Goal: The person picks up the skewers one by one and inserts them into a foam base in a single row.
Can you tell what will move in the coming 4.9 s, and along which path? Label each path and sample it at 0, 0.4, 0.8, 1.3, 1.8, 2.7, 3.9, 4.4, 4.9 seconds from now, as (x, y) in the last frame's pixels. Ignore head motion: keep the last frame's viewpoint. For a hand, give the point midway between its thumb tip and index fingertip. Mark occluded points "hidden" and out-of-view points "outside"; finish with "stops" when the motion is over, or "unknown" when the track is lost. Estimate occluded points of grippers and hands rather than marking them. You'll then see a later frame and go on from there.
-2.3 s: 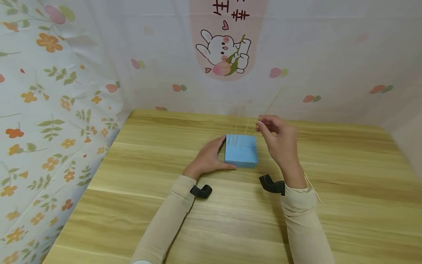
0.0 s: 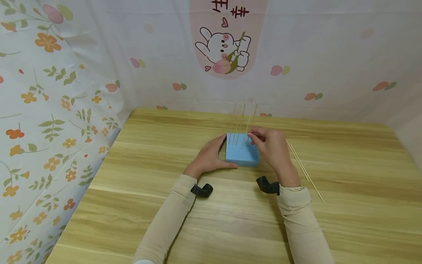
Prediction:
thin bamboo skewer: (306, 172) (306, 172) (306, 172) (306, 172) (306, 172) (306, 172) hidden (310, 148) (285, 119)
right hand: (250, 134) (251, 134) (252, 132) (285, 139) (307, 164) (304, 166) unknown

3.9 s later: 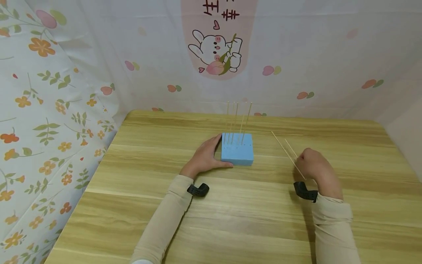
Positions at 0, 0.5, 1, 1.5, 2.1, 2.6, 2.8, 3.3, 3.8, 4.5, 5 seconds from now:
thin bamboo skewer: hidden (300, 145) (275, 116) (258, 116) (251, 122) stops

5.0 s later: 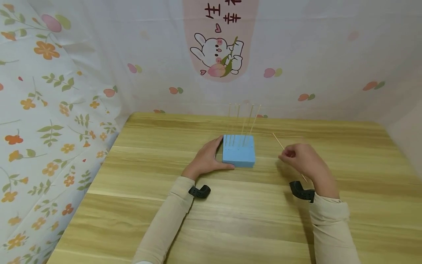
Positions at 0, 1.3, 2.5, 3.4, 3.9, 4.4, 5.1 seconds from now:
thin bamboo skewer: (291, 158) (303, 145) (268, 116) (261, 119) (258, 123) stops
right hand: (282, 157) (304, 142) (264, 126) (258, 128) (257, 130) (257, 132) (258, 128)

